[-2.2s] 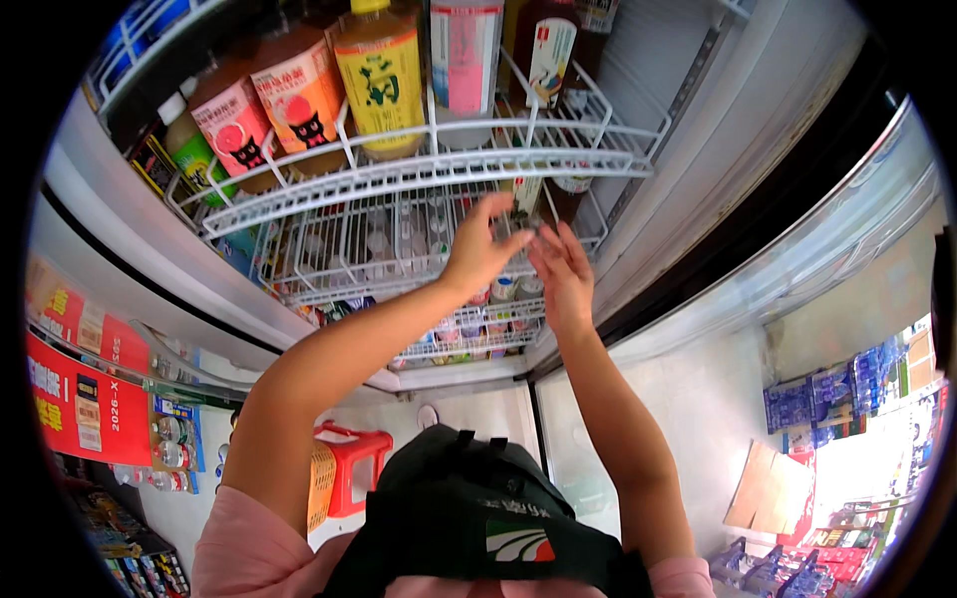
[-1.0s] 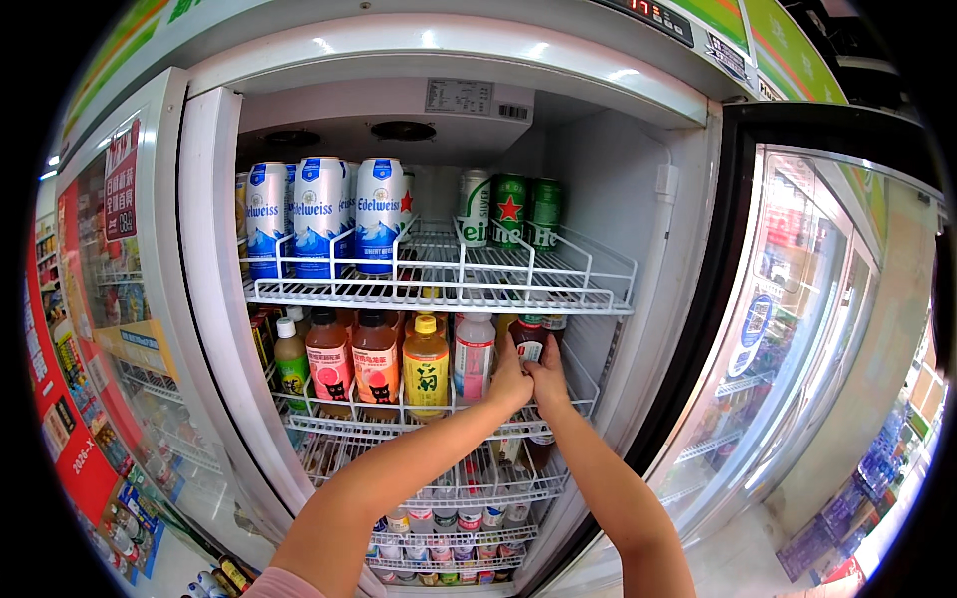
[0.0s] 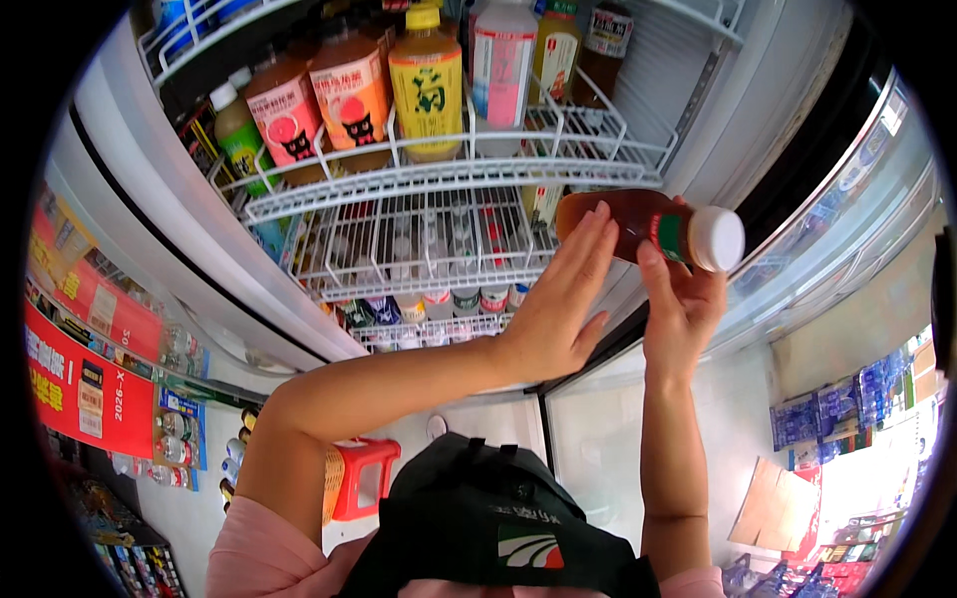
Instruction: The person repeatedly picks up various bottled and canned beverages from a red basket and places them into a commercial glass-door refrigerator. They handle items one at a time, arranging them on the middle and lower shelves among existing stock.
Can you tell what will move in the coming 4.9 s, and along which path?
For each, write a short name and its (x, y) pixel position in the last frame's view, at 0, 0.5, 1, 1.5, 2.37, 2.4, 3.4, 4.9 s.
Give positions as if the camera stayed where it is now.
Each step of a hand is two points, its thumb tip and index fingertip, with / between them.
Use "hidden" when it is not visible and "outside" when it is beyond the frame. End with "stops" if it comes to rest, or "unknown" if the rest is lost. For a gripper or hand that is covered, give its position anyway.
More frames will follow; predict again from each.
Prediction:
dark red tea bottle with white cap: (643, 227) (571, 215) (548, 216) (548, 216) hidden hidden hidden hidden
yellow-green tea bottle with white cap: (555, 57) (555, 57) (555, 57) (555, 57) (555, 57) (555, 57) (557, 67) (613, 74)
left hand: (605, 313)/(613, 220) (553, 286)/(544, 216) (520, 254)/(522, 213) (525, 238)/(523, 210) (593, 208)/(588, 165) (599, 206)/(595, 164) (580, 106)/(536, 43) (596, 131)/(581, 58)
right hand: (645, 247)/(686, 208) (562, 225)/(582, 209) (553, 232)/(559, 228) (544, 236)/(545, 236) (594, 110)/(617, 92) (594, 103)/(617, 85) (536, 54)/(562, 46) (601, 82)/(628, 61)

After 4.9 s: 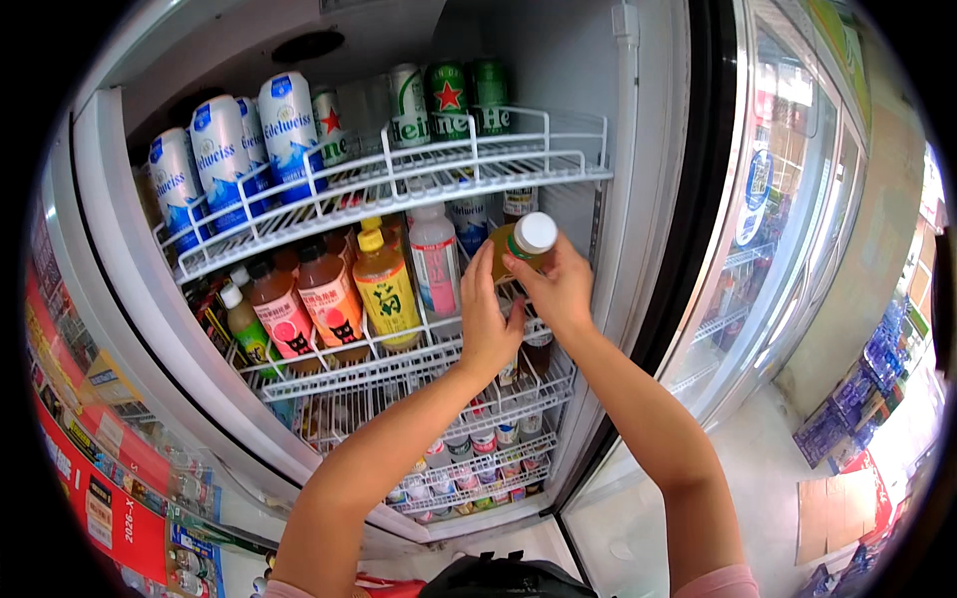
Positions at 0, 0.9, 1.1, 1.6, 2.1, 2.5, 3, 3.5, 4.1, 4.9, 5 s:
yellow-green tea bottle with white cap: (517, 248) (522, 364) (519, 366) (513, 370) stops
brown oolong tea bottle: (520, 203) (520, 203) (520, 203) (520, 203) (520, 203) (531, 219) (524, 231) (541, 224) (601, 247) (573, 348) (571, 346)
left hand: (519, 296)/(490, 242) (522, 388)/(503, 356) (521, 387)/(501, 357) (509, 389)/(492, 363) (536, 293)/(521, 261) (530, 224)/(505, 196) (534, 220)/(508, 199) (548, 243)/(527, 224) (606, 285)/(560, 243) (560, 402)/(547, 363) (558, 404)/(541, 363)
right hand: (510, 258)/(529, 229) (520, 372)/(534, 349) (519, 373)/(532, 353) (507, 363)/(526, 345) (538, 273)/(557, 256) (536, 250)/(566, 224) (525, 257)/(558, 230) (554, 249)/(566, 231) (571, 275)/(620, 227) (557, 360)/(592, 331) (554, 359)/(587, 332)

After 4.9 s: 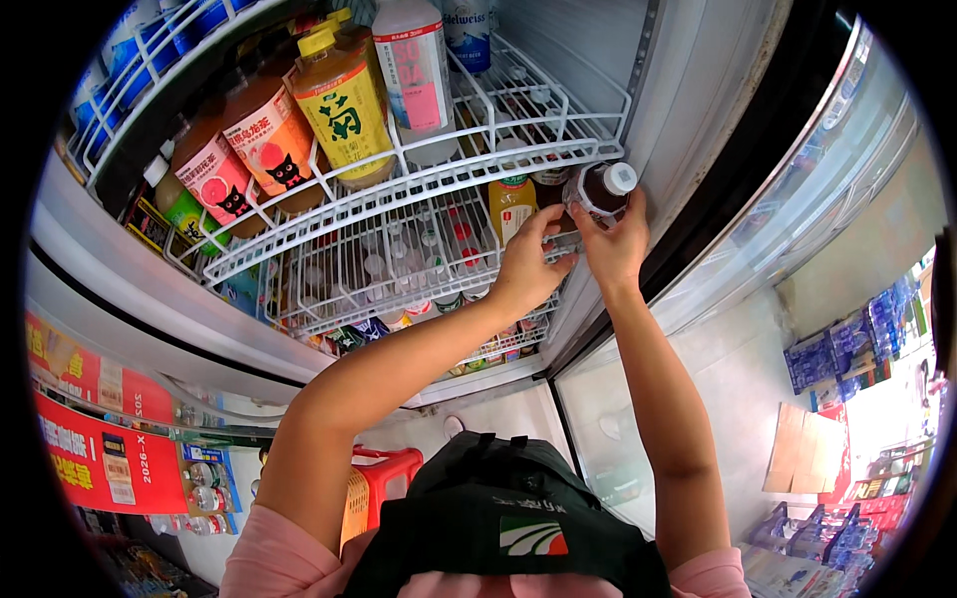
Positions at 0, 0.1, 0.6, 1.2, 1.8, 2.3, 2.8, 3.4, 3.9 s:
brown oolong tea bottle: (600, 191) (595, 189) (566, 187) (555, 195) stops
clear bottle with pink label: (414, 78) (414, 78) (414, 78) (414, 78) (414, 78) (431, 65) (486, 126) (476, 230) (461, 204)
left hand: (574, 259)/(562, 208) (572, 261)/(553, 207) (566, 255)/(550, 201) (545, 255)/(537, 216) (428, 147)/(378, 85) (459, 155)/(407, 89) (460, 194)/(405, 103) (478, 256)/(455, 213) (478, 230)/(448, 209)
right hand: (576, 205)/(621, 176) (571, 203)/(615, 176) (551, 186)/(589, 164) (549, 248)/(586, 221) (428, 91)/(474, 46) (424, 95)/(458, 57) (459, 180)/(523, 107) (471, 257)/(497, 212) (474, 251)/(490, 221)

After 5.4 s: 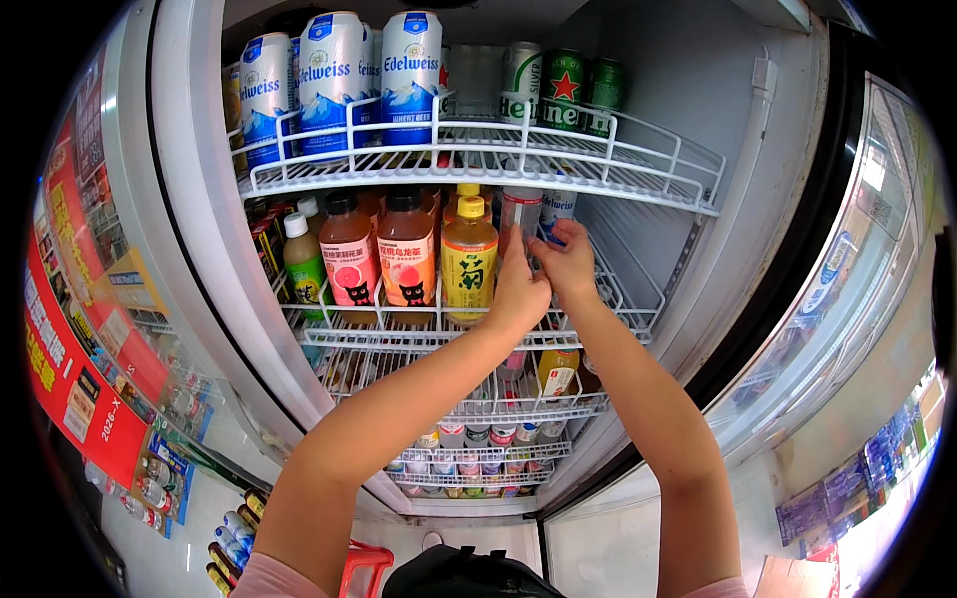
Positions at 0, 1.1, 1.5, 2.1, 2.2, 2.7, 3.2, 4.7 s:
clear bottle with pink label: (519, 221) (567, 236) (645, 326) (556, 378) (545, 375) (517, 363) (519, 359) (513, 370)
left hand: (539, 268)/(510, 223) (561, 292)/(532, 228) (613, 373)/(610, 298) (531, 420)/(531, 372) (531, 414)/(522, 364) (518, 385)/(501, 357) (526, 386)/(502, 360) (467, 318)/(437, 259)
right hand: (528, 241)/(558, 224) (540, 257)/(578, 230) (608, 338)/(651, 297) (541, 397)/(567, 361) (532, 389)/(564, 357) (516, 381)/(547, 348) (520, 412)/(544, 384) (467, 275)/(497, 240)

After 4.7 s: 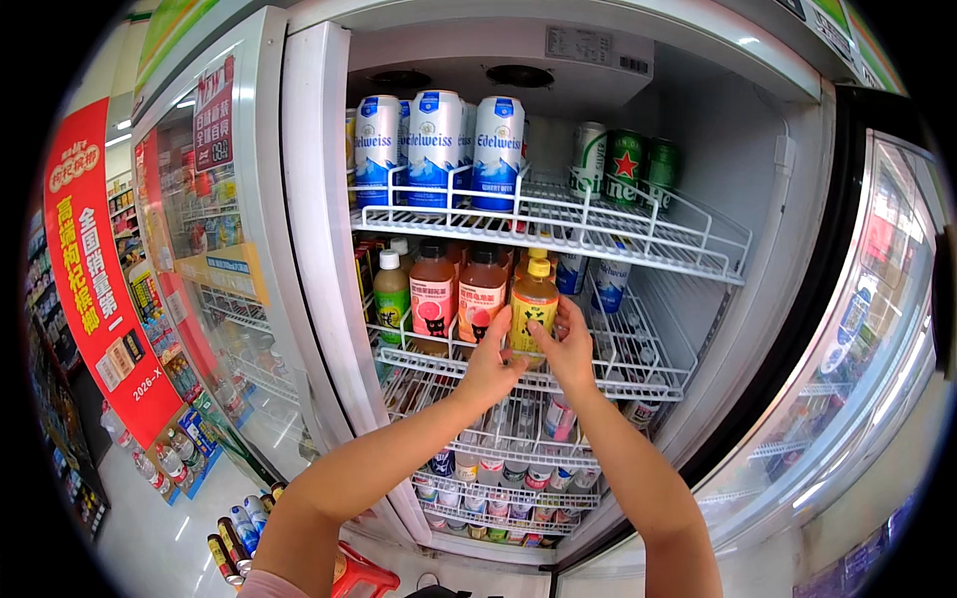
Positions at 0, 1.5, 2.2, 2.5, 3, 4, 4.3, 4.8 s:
yellow chrysanthemum tea bottle: (532, 312) (549, 336) (422, 401) (412, 389) (424, 391) (415, 382) stops
yellow chrysanthemum tea bottle: (535, 257) (535, 257) (535, 257) (535, 257) (535, 257) (533, 288) (532, 289) (549, 299)
left hand: (524, 361)/(506, 308) (520, 427)/(509, 352) (440, 474)/(414, 415) (426, 455)/(401, 403) (428, 448)/(414, 402) (541, 339)/(517, 289) (533, 338)/(514, 291) (539, 368)/(525, 307)
right hand: (529, 326)/(557, 299) (526, 357)/(569, 319) (423, 419)/(447, 383) (408, 403)/(433, 374) (420, 385)/(441, 368) (528, 292)/(558, 276) (522, 294)/(558, 271) (534, 320)/(564, 285)

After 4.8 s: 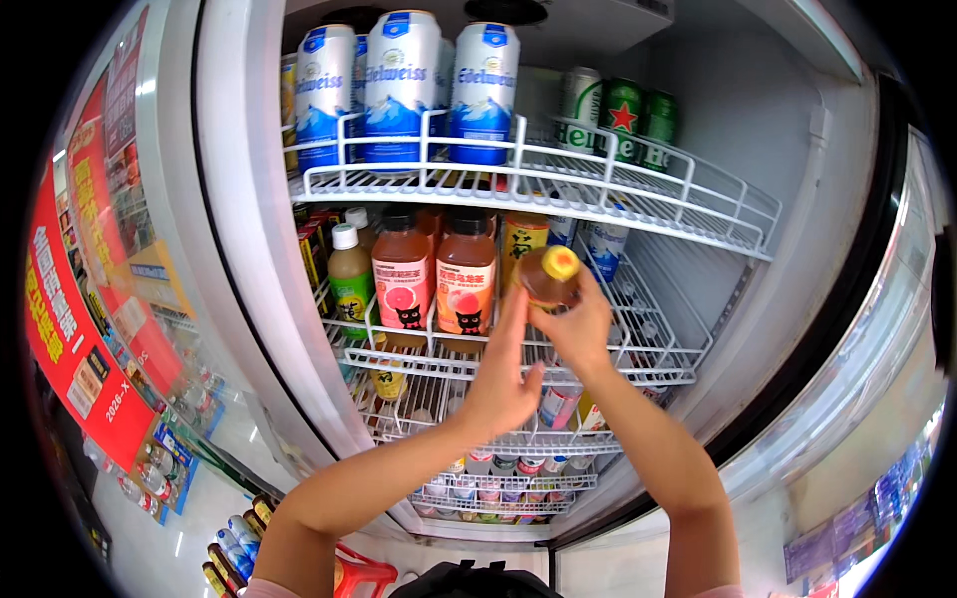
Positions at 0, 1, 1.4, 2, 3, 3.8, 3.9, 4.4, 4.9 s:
yellow chrysanthemum tea bottle: (547, 278) (411, 407) (384, 383) stops
yellow chrysanthemum tea bottle: (523, 239) (523, 239) (523, 239) (523, 239) (519, 251) (521, 247) (551, 246) (515, 421) (434, 423)
left hand: (538, 362)/(518, 290) (424, 481)/(390, 426) (415, 453)/(370, 400) (430, 448)/(389, 402) (519, 300)/(489, 240) (535, 298)/(499, 235) (549, 315)/(522, 246) (515, 452)/(488, 395) (425, 445)/(375, 403)
right hand: (526, 302)/(560, 258) (402, 423)/(421, 374) (386, 398)/(401, 369) (408, 421)/(428, 380) (523, 265)/(555, 237) (513, 262)/(541, 234) (535, 272)/(565, 240) (501, 461)/(544, 402) (436, 444)/(459, 397)

